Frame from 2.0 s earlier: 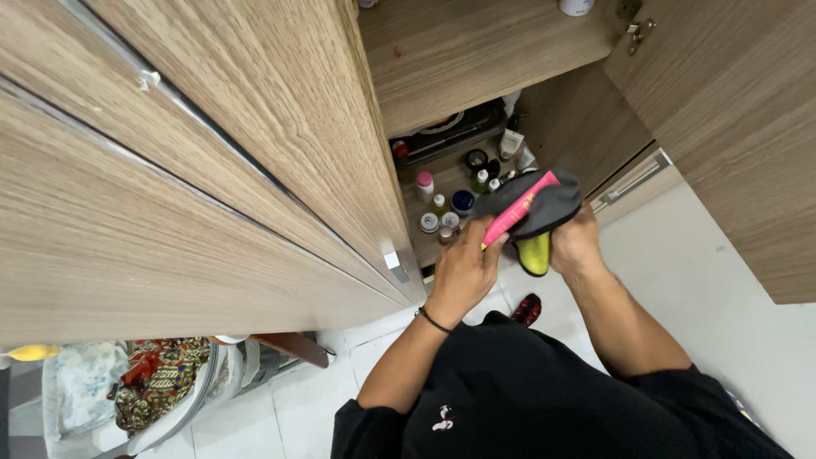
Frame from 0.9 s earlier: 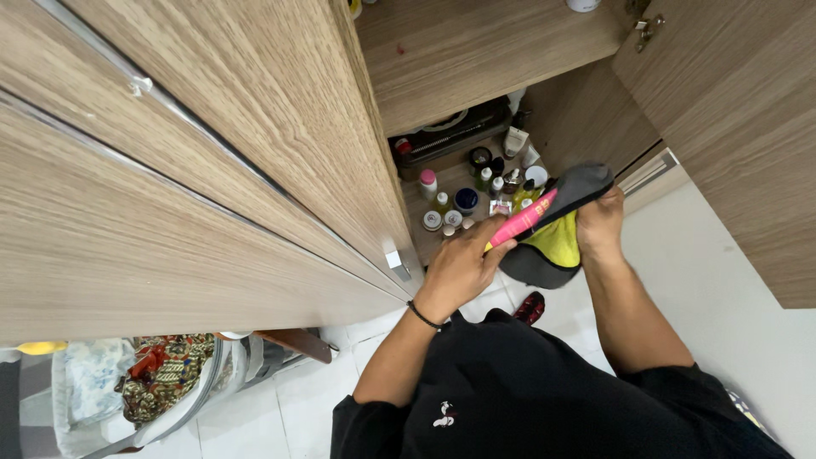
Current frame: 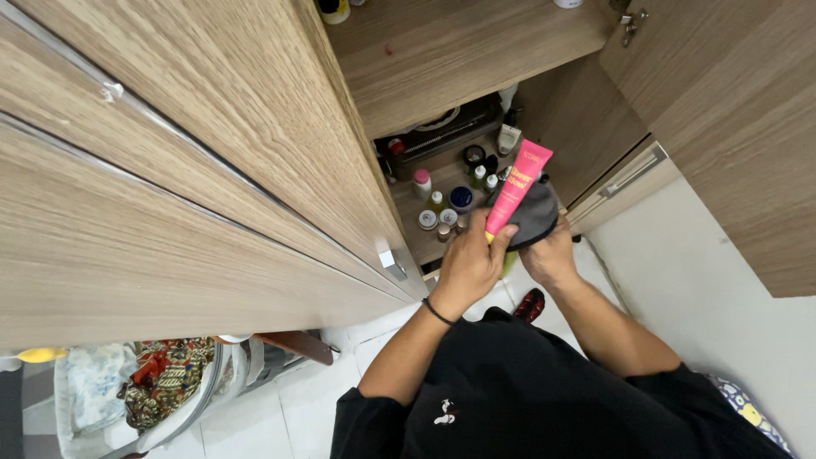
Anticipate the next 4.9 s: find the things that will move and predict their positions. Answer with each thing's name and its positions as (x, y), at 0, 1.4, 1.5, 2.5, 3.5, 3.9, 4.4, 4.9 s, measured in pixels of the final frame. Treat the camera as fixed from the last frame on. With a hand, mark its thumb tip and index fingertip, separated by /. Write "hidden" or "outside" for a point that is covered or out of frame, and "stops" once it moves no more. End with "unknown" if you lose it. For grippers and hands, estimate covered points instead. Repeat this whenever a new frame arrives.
pink tube with yellow cap: (515, 190) (485, 211) (484, 210) (576, 197) outside outside outside outside
gray and yellow-green cloth: (530, 221) (511, 247) (512, 246) (588, 219) (589, 231) (579, 236) (597, 232) (589, 235)
left hand: (512, 230)/(495, 216) (491, 224)/(481, 209) (492, 219)/(487, 207) (580, 201)/(574, 174) outside outside outside outside
right hand: (522, 217)/(524, 198) (513, 236)/(507, 210) (512, 238)/(505, 212) (592, 204)/(595, 191) (616, 211)/(611, 204) (607, 213)/(602, 205) (621, 213)/(618, 205) (616, 214)/(615, 210)

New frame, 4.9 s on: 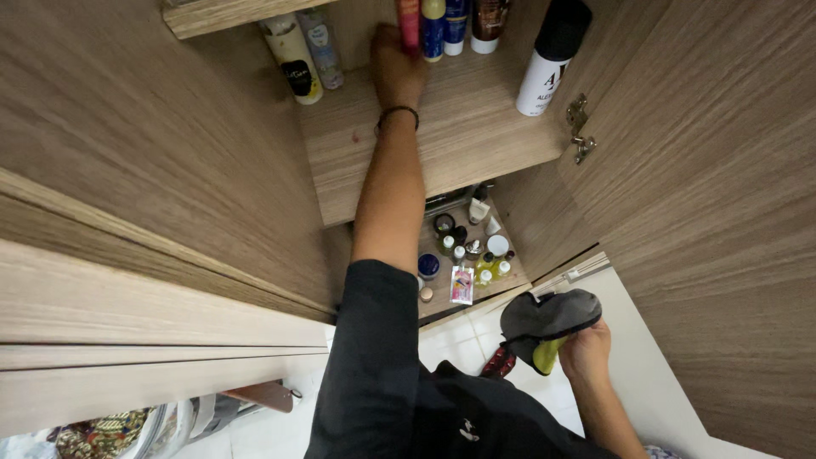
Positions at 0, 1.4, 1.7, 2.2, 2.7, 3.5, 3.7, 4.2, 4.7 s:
gray and yellow-green cloth: (546, 324) (570, 344) (563, 343) (554, 348) (514, 356) (513, 366) (503, 358) (524, 375) (480, 331)
dark bottle with rose-gold cap: hidden hidden hidden (406, 295) (469, 319) (500, 338) (492, 334) (511, 390) (488, 348)
left hand: (416, 43)/(405, 36) (436, 296)/(427, 269) (417, 303)/(405, 275) (412, 303)/(399, 286) (458, 319)/(457, 297) (503, 349)/(494, 325) (499, 345)/(495, 327) (515, 390)/(518, 364) (502, 366)/(487, 333)
right hand: (573, 307)/(573, 302) (594, 338)/(604, 327) (590, 336)/(603, 325) (579, 340)/(591, 330) (522, 353)/(524, 325) (516, 354)/(522, 337) (515, 363)/(516, 357) (546, 323)/(531, 313) (498, 357)/(508, 327)

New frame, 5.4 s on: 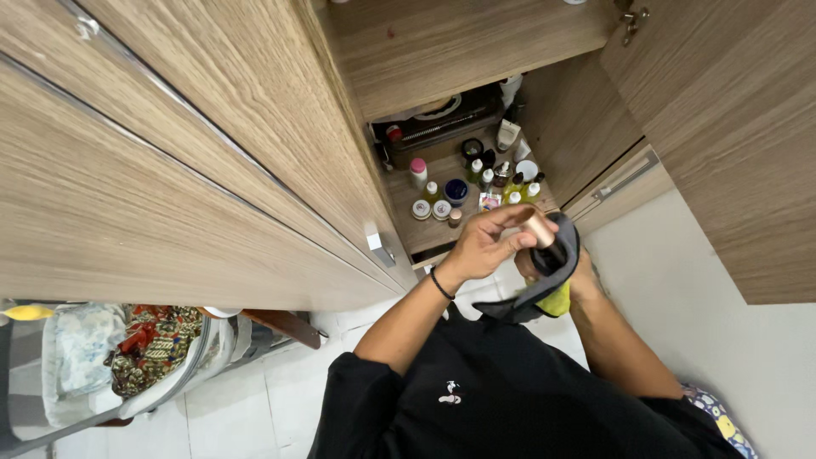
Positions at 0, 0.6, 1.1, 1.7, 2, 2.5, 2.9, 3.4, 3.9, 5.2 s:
gray and yellow-green cloth: (549, 275) (536, 235) (552, 219) (556, 234) (553, 244) (541, 227) (558, 258) (554, 224) (544, 242) (541, 229)
dark bottle with rose-gold cap: (541, 238) (538, 211) (533, 221) (533, 220) (525, 228) (525, 231) (543, 221) (539, 216) (543, 222) (539, 187)
left hand: (528, 237)/(538, 208) (527, 220)/(523, 200) (529, 238)/(530, 209) (529, 238)/(525, 207) (526, 244)/(525, 213) (530, 242)/(529, 212) (537, 240)/(533, 214) (533, 235)/(522, 215) (543, 243)/(532, 223) (557, 209)/(543, 181)
right hand: (553, 242)/(530, 240) (533, 231)/(533, 221) (561, 212)/(560, 200) (576, 206)/(563, 198) (574, 208)/(561, 201) (565, 208)/(571, 200) (591, 203)/(573, 206) (577, 200)/(569, 194) (562, 215)/(550, 221) (551, 217)/(558, 200)

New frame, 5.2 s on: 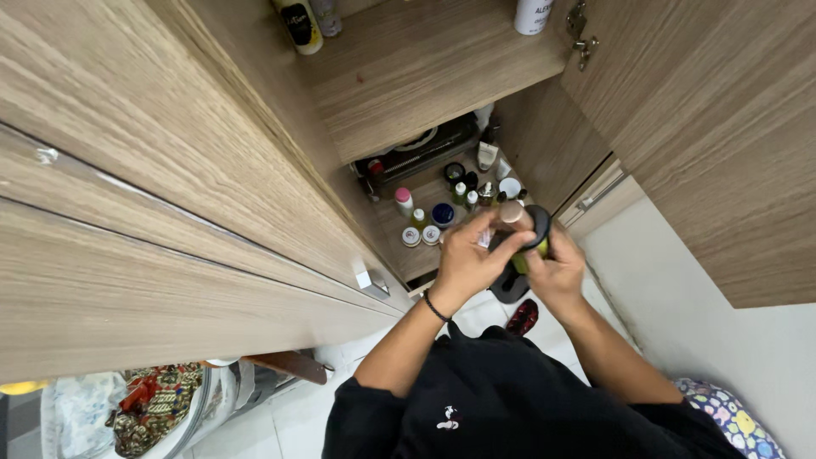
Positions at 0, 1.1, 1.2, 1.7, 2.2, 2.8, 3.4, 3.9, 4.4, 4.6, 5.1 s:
gray and yellow-green cloth: (524, 252) (513, 247) (513, 246) (522, 268) (567, 269) (575, 277) (579, 263) (578, 271) (592, 285) (594, 298) (578, 259)
dark bottle with rose-gold cap: (511, 217) (501, 212) (500, 212) (507, 198) (435, 70) outside outside outside outside outside hidden
left hand: (530, 236)/(515, 210) (507, 226)/(501, 210) (509, 227)/(500, 210) (522, 210)/(514, 186) (448, 76)/(430, 58) outside (394, 13)/(382, 4) (396, 11)/(382, 5) (400, 2)/(385, 1) (401, 1)/(383, 3) (466, 101)/(460, 94)
right hand: (532, 241)/(537, 223) (532, 235)/(531, 221) (535, 240)/(530, 223) (564, 225)/(561, 219) (588, 242)/(590, 233) (607, 257)/(605, 247) (611, 242)/(608, 234) (611, 254)/(609, 245) (627, 267)/(627, 258) (632, 277)/(630, 270) (616, 257)/(619, 244)

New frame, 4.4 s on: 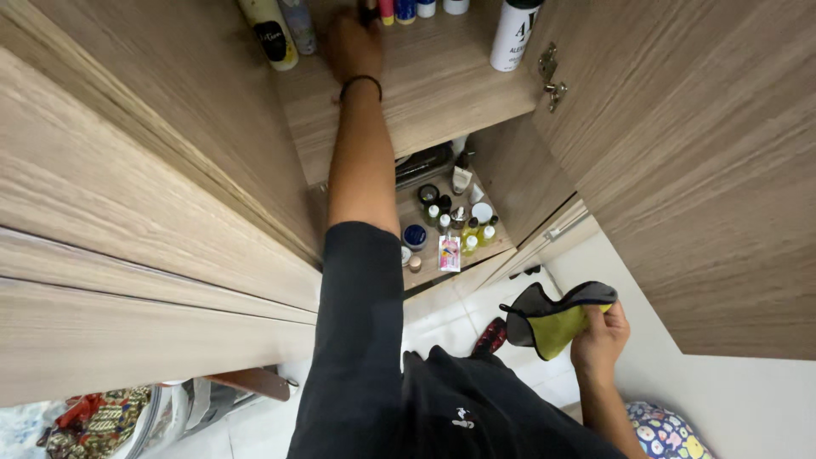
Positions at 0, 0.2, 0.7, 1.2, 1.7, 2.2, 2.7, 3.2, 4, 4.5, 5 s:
gray and yellow-green cloth: (555, 319) (556, 332) (542, 293) (546, 294) (523, 307) (506, 310) (492, 319) (495, 317) (488, 307) (479, 315) (501, 299)
dark bottle with rose-gold cap: (414, 264) (414, 264) (414, 264) (413, 264) (412, 264) (452, 257) (491, 287) (483, 306) (474, 304) (471, 288) (454, 282)
left hand: (375, 21)/(360, 19) (376, 21)/(358, 21) (432, 135)/(426, 129) (415, 236)/(415, 228) (413, 269)/(413, 251) (431, 254)/(437, 244) (483, 294)/(474, 268) (476, 323)/(478, 292) (477, 324)/(471, 300) (472, 301)/(468, 282) (453, 299)/(456, 272)
right hand: (590, 303)/(589, 294) (593, 313)/(592, 306) (579, 294)/(582, 281) (586, 311)/(587, 295) (567, 321)/(561, 312) (540, 330)/(537, 310) (511, 306)/(512, 281) (517, 270)/(499, 286) (515, 282)/(496, 282) (503, 292)/(505, 271) (534, 301)/(532, 281)

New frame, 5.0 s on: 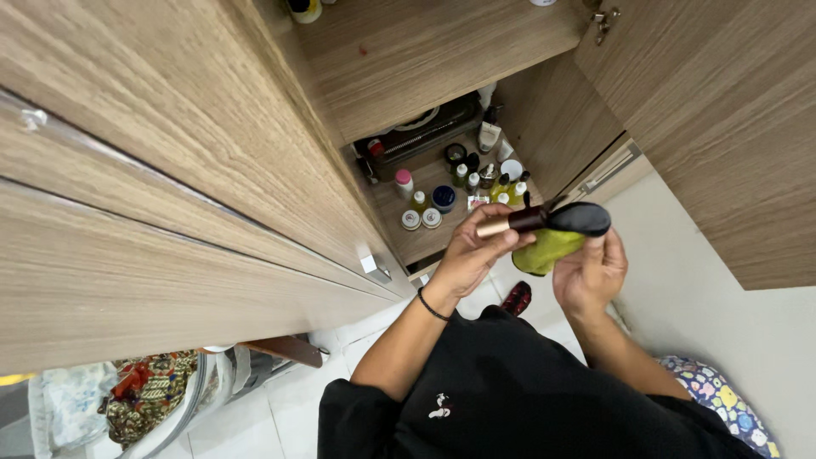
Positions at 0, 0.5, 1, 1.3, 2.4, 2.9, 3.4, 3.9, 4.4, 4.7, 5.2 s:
gray and yellow-green cloth: (558, 237) (527, 264) (537, 243) (539, 216) (533, 241) (542, 248) (541, 253) (557, 261) (548, 246) (551, 250) (547, 241)
dark bottle with rose-gold cap: (511, 223) (513, 232) (500, 218) (506, 220) (482, 221) (484, 215) (534, 253) (541, 244) (548, 234) (550, 234) (544, 228)
left hand: (514, 237)/(513, 212) (518, 247)/(521, 223) (507, 235)/(498, 207) (509, 238)/(502, 212) (515, 230)/(501, 225) (502, 232)/(489, 208) (531, 271)/(533, 237) (535, 276)/(548, 240) (533, 261)/(546, 221) (536, 257)/(548, 218) (527, 250)/(539, 216)
right hand: (595, 236)/(591, 216) (543, 238)/(546, 234) (547, 216)/(553, 212) (577, 236)/(563, 229) (566, 224)/(566, 217) (588, 252)/(565, 227) (550, 257)/(559, 231) (559, 253)/(565, 229) (542, 241)/(563, 212) (557, 226)/(567, 208) (576, 216)/(566, 207)

